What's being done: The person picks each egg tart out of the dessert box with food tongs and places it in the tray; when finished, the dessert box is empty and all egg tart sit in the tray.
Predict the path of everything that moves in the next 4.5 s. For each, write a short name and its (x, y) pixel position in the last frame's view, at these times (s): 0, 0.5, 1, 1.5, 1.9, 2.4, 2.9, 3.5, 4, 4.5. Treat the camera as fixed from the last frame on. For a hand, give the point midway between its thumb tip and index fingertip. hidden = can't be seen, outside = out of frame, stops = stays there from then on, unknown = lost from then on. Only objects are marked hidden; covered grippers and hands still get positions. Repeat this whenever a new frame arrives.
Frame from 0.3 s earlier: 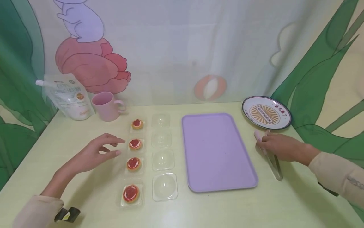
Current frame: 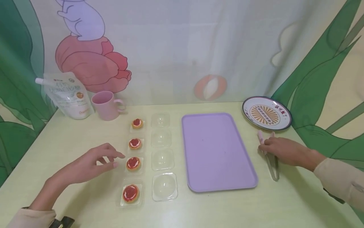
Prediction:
pink-tipped metal tongs: (270, 155) (269, 154) (266, 134) (250, 127) (239, 117) (223, 118) (204, 120) (195, 132) (194, 133) (198, 133)
red-topped egg tart: (130, 194) (130, 194) (130, 194) (130, 194) (132, 194) (137, 182) (160, 154) (172, 147) (175, 147) (178, 147)
clear plastic dessert box base: (131, 196) (131, 196) (131, 196) (131, 196) (134, 195) (138, 184) (161, 157) (171, 150) (174, 150) (175, 151)
left hand: (127, 157) (129, 180) (131, 186) (136, 190) (135, 190) (139, 177) (163, 153) (174, 145) (178, 146) (180, 147)
right hand: (260, 149) (264, 148) (264, 133) (247, 127) (230, 121) (216, 123) (198, 121) (193, 131) (188, 137) (190, 137)

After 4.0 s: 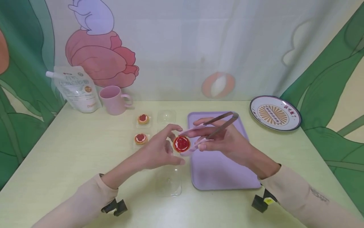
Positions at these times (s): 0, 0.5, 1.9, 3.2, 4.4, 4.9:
pink-tipped metal tongs: (209, 130) (209, 130) (216, 120) (219, 113) (227, 105) (226, 105)
red-topped egg tart: (181, 144) (184, 145) (187, 131) (204, 123) (205, 127) (205, 127)
clear plastic dessert box base: (180, 148) (181, 149) (178, 149) (173, 146) (143, 170) (140, 185)
left hand: (184, 144) (186, 144) (183, 143) (177, 144) (149, 165) (146, 180)
right hand: (195, 135) (197, 134) (203, 123) (211, 114) (215, 106) (216, 105)

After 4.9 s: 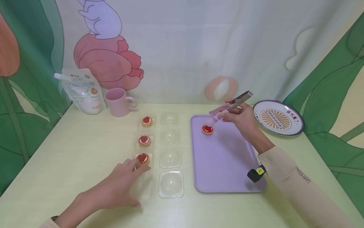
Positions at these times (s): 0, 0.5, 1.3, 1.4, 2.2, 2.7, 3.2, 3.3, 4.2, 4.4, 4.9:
pink-tipped metal tongs: (229, 108) (229, 108) (231, 108) (231, 108) (230, 108) (230, 108) (229, 108) (227, 109) (199, 122) (193, 128) (186, 136)
red-topped egg tart: (143, 159) (143, 159) (143, 159) (143, 159) (140, 162) (139, 162) (136, 161) (134, 160) (161, 150) (164, 152) (167, 154)
clear plastic dessert box base: (143, 161) (143, 161) (143, 161) (143, 161) (140, 164) (139, 164) (136, 163) (134, 162) (158, 152) (161, 154) (163, 154)
left hand: (149, 181) (149, 180) (141, 158) (140, 160) (135, 162) (140, 158) (138, 159) (136, 158) (161, 147) (165, 149) (167, 150)
right hand: (219, 109) (219, 109) (220, 109) (220, 109) (220, 110) (220, 110) (219, 110) (218, 110) (192, 124) (185, 131) (179, 140)

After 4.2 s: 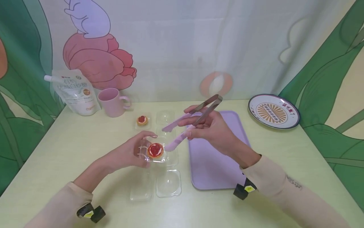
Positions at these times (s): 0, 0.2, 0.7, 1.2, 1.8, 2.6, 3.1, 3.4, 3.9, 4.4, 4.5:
pink-tipped metal tongs: (192, 120) (187, 127) (180, 135) (182, 130) (177, 133) (181, 123) (203, 110) (221, 104) (238, 106) (234, 110) (234, 111)
red-topped egg tart: (156, 150) (159, 151) (162, 153) (162, 148) (161, 149) (160, 138) (179, 123) (197, 115) (219, 115) (219, 121) (219, 121)
clear plastic dessert box base: (153, 152) (156, 153) (158, 154) (156, 154) (155, 153) (151, 149) (137, 144) (127, 150) (128, 160) (133, 161) (133, 161)
left hand: (156, 147) (160, 148) (162, 149) (160, 149) (160, 147) (153, 144) (138, 142) (133, 146) (130, 156) (133, 157) (133, 157)
right hand: (185, 122) (179, 130) (173, 139) (174, 136) (172, 140) (175, 127) (194, 114) (210, 108) (228, 107) (227, 112) (226, 113)

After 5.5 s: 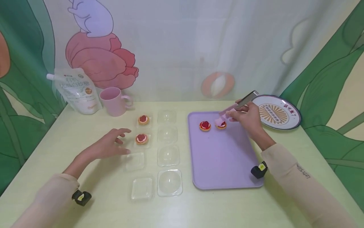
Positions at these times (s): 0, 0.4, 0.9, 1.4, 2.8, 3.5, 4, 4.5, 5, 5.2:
pink-tipped metal tongs: (237, 107) (235, 105) (230, 102) (227, 102) (229, 100) (230, 100) (228, 100) (227, 100) (217, 101) (210, 106)
red-topped egg tart: (142, 139) (142, 139) (142, 139) (142, 139) (141, 139) (142, 137) (142, 137) (140, 134) (149, 132) (160, 138)
clear plastic dessert box base: (142, 141) (142, 141) (142, 141) (142, 141) (141, 140) (142, 139) (142, 139) (140, 136) (149, 134) (160, 140)
left hand: (135, 139) (139, 137) (141, 133) (143, 133) (142, 135) (141, 134) (143, 135) (141, 133) (150, 131) (160, 136)
right hand: (227, 108) (225, 106) (221, 104) (219, 104) (220, 101) (221, 101) (219, 101) (218, 102) (209, 102) (203, 107)

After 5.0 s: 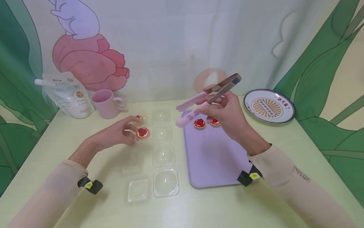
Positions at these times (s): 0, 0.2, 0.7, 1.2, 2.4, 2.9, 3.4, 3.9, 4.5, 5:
pink-tipped metal tongs: (208, 99) (201, 104) (189, 125) (187, 131) (207, 107) (229, 103) (214, 124) (217, 116) (221, 112) (222, 109)
red-topped egg tart: (143, 133) (154, 138) (168, 148) (170, 151) (182, 123) (206, 117) (200, 140) stops
clear plastic dessert box base: (142, 135) (154, 141) (167, 150) (168, 154) (170, 152) (161, 148) (154, 145) (128, 130) (134, 140) (134, 141)
left hand: (143, 132) (154, 136) (168, 144) (170, 147) (170, 145) (162, 144) (153, 140) (130, 127) (135, 134) (127, 123)
right hand: (200, 100) (194, 106) (183, 127) (182, 134) (199, 111) (218, 107) (208, 125) (211, 118) (213, 113) (214, 112)

